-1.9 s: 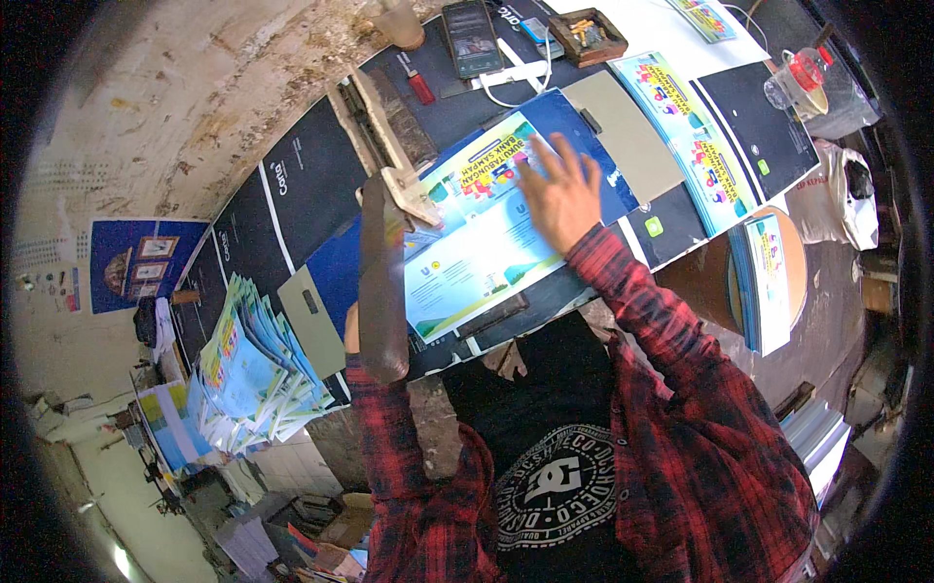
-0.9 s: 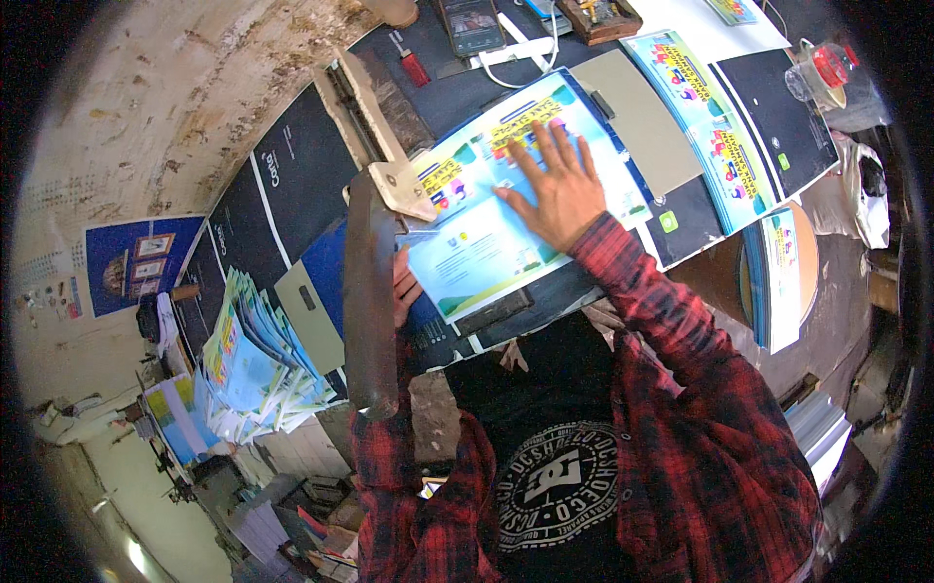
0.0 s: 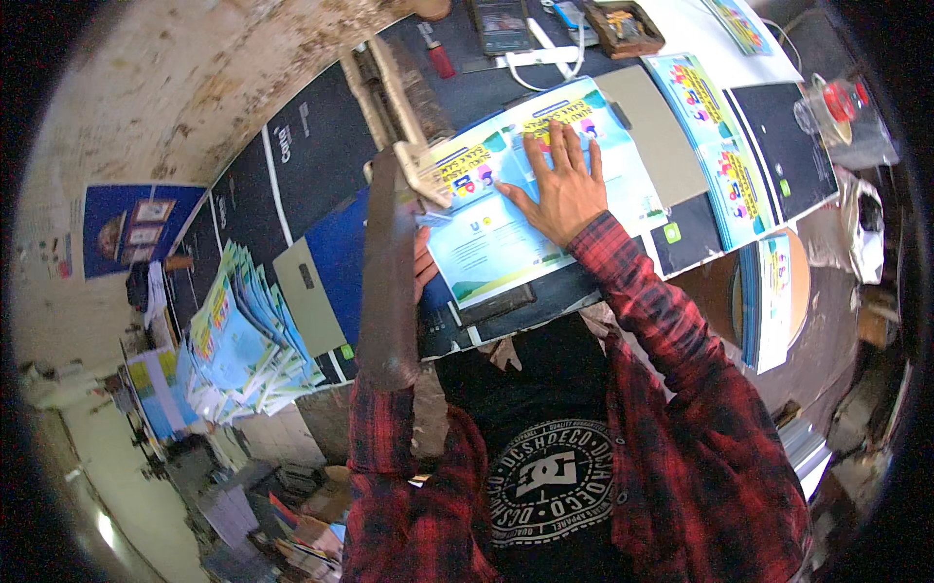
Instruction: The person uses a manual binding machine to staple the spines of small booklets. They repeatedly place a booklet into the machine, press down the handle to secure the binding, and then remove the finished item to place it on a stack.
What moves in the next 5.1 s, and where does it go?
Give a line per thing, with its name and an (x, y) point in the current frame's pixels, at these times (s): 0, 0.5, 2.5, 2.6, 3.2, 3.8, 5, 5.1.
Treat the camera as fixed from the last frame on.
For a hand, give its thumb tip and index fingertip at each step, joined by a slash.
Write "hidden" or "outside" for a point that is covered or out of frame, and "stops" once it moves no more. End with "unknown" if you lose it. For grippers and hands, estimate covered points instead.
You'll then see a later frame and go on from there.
light blue printed booklet: (534, 192) (529, 187) (518, 197) (521, 199) (494, 204) (471, 219) (411, 250) (411, 249)
dark metal binding machine handle: (390, 265) (390, 265) (423, 262) (425, 248) (425, 248) (373, 285) (398, 271) (398, 271)
left hand: (419, 234)/(427, 231) (461, 265)/(435, 225) (476, 257)/(443, 221) (476, 257)/(443, 219) (458, 260)/(427, 231) (444, 266)/(410, 240) (327, 284)/(338, 280) (325, 286)/(336, 282)
right hand: (503, 187)/(526, 140) (482, 200)/(485, 151) (380, 294)/(385, 153) (373, 273)/(388, 130) (574, 179)/(597, 106) (277, 266)/(281, 157) (470, 276)/(466, 212) (466, 276)/(463, 212)

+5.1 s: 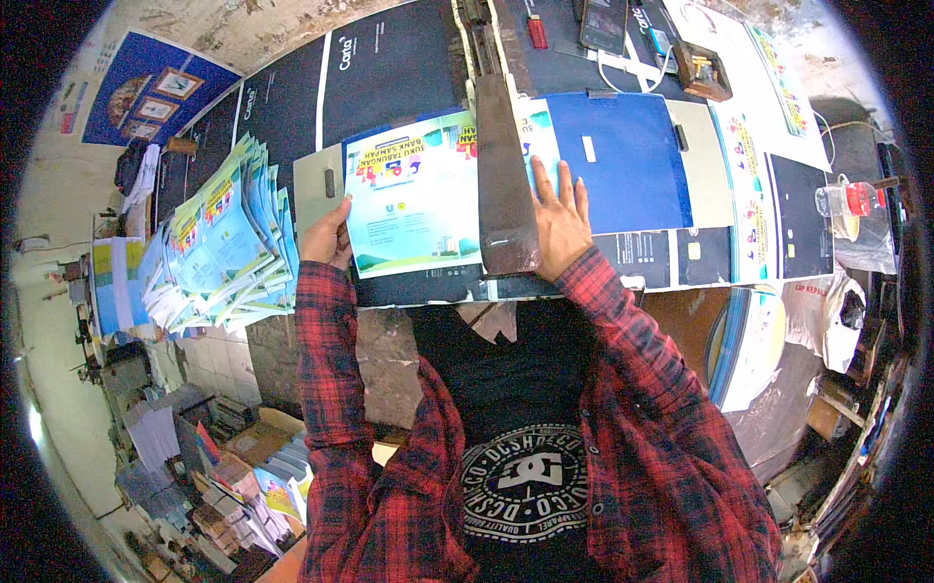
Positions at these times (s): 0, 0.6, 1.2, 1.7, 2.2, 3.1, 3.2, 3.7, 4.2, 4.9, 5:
light blue printed booklet: (452, 189) (476, 188) (476, 189) (469, 188) (455, 195) (432, 196) (433, 194) (434, 194) (433, 206) (228, 221) (229, 225)
dark metal binding machine handle: (504, 175) (504, 175) (450, 159) (488, 164) (506, 164) stops
left hand: (345, 201)/(355, 202) (481, 223)/(455, 175) (506, 221)/(473, 180) (502, 219)/(469, 178) (484, 218)/(453, 181) (453, 215)/(424, 182) (450, 217)/(422, 184) (411, 218)/(381, 193) (341, 210)/(349, 221) (194, 245)/(177, 255) (236, 247)/(214, 252)
right hand: (502, 230)/(520, 170) (545, 218)/(558, 161) (339, 176)/(371, 45) (429, 230)/(428, 85) (598, 175)/(600, 149) (520, 63)/(528, 5) (401, 79)/outside (423, 271)/(431, 157) (549, 232)/(550, 192) (619, 263)/(632, 229) (608, 268)/(620, 231)

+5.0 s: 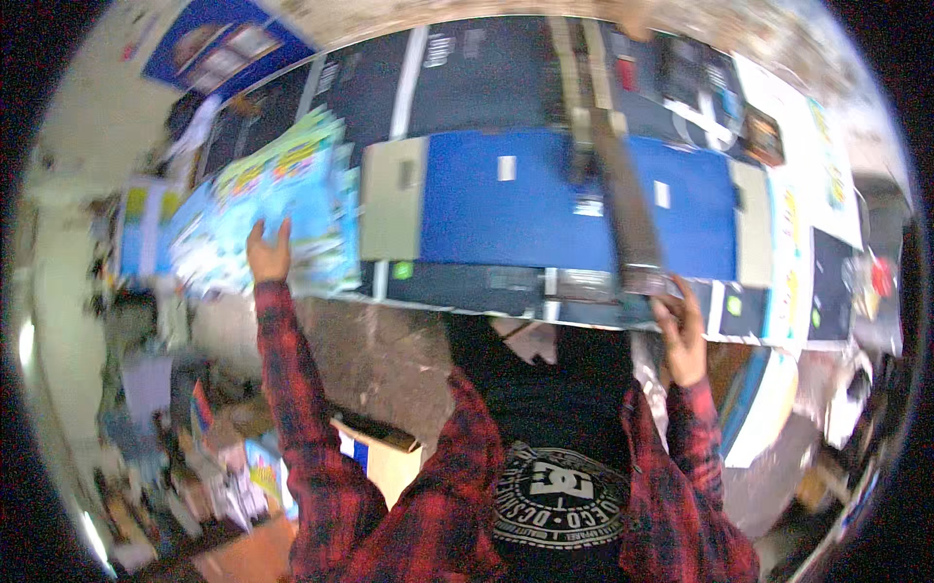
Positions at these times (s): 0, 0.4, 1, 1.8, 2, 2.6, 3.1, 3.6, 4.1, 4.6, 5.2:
light blue printed booklet: (280, 197) (270, 192) (258, 192) (254, 182) stops
left hand: (286, 221)/(259, 220) (325, 222)/(274, 213) (314, 223)/(262, 199) (411, 199)/(370, 158) (440, 192)/(402, 150) (453, 192)/(428, 160) unknown
right hand: (658, 308)/(673, 275) (709, 322)/(716, 270) unknown

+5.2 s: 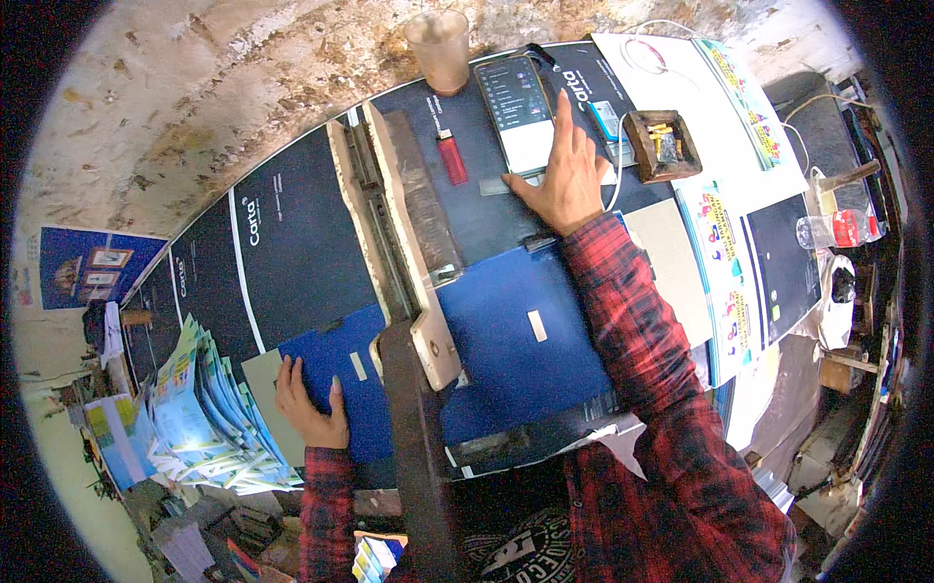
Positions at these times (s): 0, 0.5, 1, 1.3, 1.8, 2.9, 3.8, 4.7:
right hand: (511, 180)/(569, 95) (505, 177)/(570, 95) (498, 173)/(569, 82) (498, 175)/(565, 85) (501, 175)/(569, 82) (503, 183)/(554, 88) stops

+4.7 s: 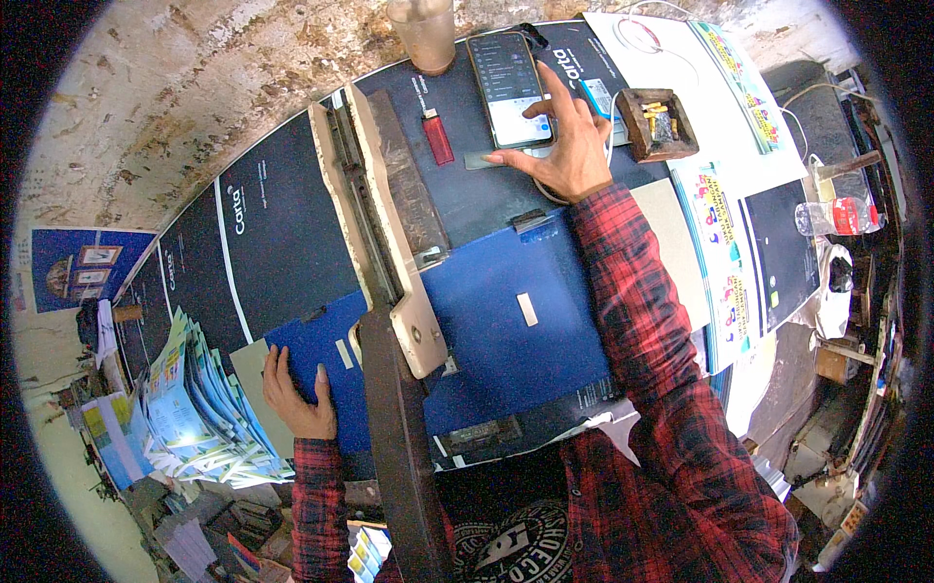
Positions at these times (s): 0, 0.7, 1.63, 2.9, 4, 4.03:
right hand: (491, 164)/(541, 67) (491, 163)/(541, 66) (491, 161)/(541, 65) (490, 163)/(541, 64) (476, 179)/(517, 72) (476, 179)/(517, 72)

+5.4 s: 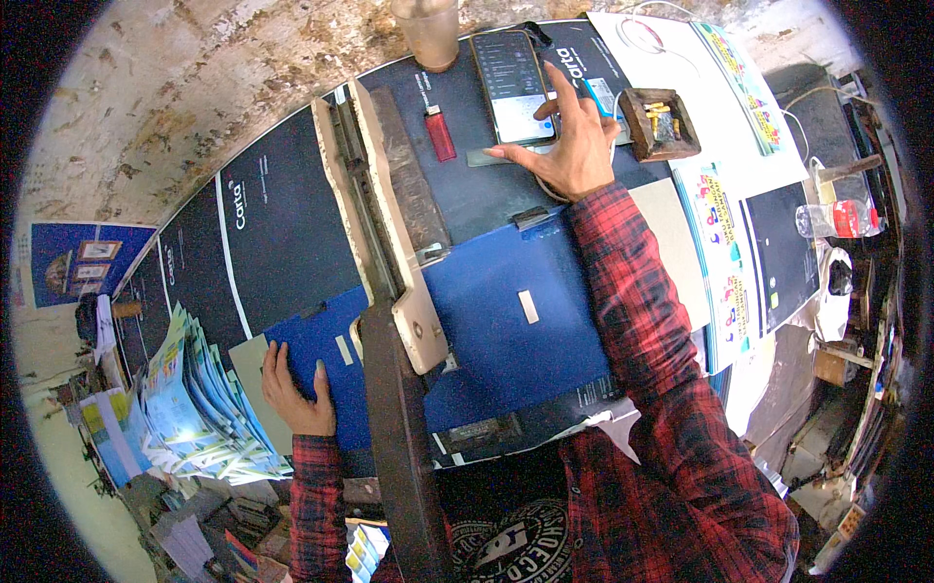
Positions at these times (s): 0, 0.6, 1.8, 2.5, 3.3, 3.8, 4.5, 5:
right hand: (495, 157)/(547, 66) (484, 172)/(528, 68) (489, 155)/(537, 67) (487, 160)/(534, 68) (488, 158)/(536, 68) (486, 143)/(545, 52) (469, 106)/(525, 20) (459, 101)/(514, 6)

